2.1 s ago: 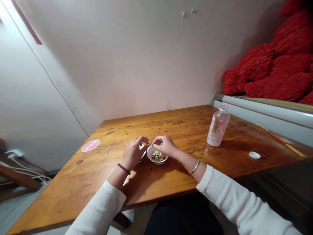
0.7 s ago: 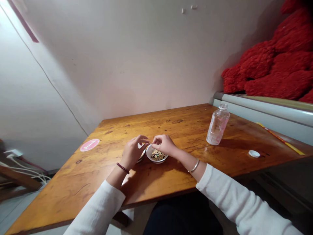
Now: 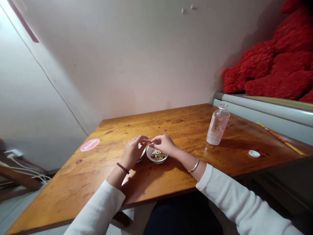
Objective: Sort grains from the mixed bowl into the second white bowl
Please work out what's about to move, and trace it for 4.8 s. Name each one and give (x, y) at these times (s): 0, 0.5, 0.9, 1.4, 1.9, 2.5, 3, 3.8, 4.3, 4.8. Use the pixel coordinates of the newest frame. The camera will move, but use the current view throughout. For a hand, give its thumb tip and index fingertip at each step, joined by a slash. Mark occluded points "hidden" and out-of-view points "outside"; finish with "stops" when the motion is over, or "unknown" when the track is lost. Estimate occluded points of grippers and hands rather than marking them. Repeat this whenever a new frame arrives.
left hand: (148, 142)/(149, 140) (139, 143)/(136, 148) (140, 150)/(135, 152) (140, 146)/(140, 147) (149, 144)/(150, 143) (150, 143)/(148, 144) (142, 147)/(140, 149) (150, 142)/(149, 142) stops

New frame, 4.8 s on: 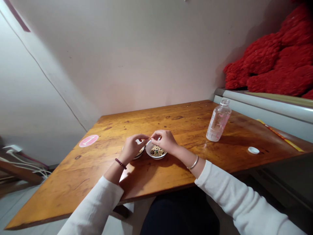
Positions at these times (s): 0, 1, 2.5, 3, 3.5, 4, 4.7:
left hand: (148, 140)/(149, 140) (147, 138)/(147, 139) (138, 144)/(137, 146) (139, 147)/(137, 149) (139, 145)/(137, 148) (136, 145)/(135, 147) (138, 143)/(138, 144)

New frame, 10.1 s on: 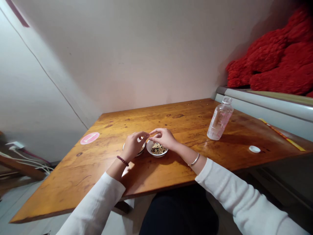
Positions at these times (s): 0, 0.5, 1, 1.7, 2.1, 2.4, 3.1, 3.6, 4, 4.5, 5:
left hand: (149, 136)/(149, 137) (148, 136)/(149, 137) (148, 137)/(149, 138) (148, 137)/(149, 138) (148, 135)/(143, 129) (149, 135)/(144, 129) (150, 136)/(145, 131) (150, 137)/(146, 131) (149, 136)/(145, 130) (150, 137)/(147, 131) (142, 146)/(140, 146)

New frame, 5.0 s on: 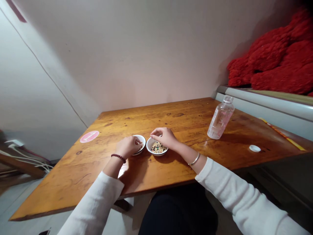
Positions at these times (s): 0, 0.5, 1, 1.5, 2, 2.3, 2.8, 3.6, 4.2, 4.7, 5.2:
left hand: (142, 144)/(140, 145) (140, 142)/(139, 143) (137, 139)/(136, 144) (150, 138)/(150, 138) (150, 138)/(150, 138) (150, 137)/(151, 137) (150, 137)/(149, 137) (142, 141)/(138, 144) (145, 137)/(144, 137) (150, 136)/(144, 135) (149, 136)/(144, 135)

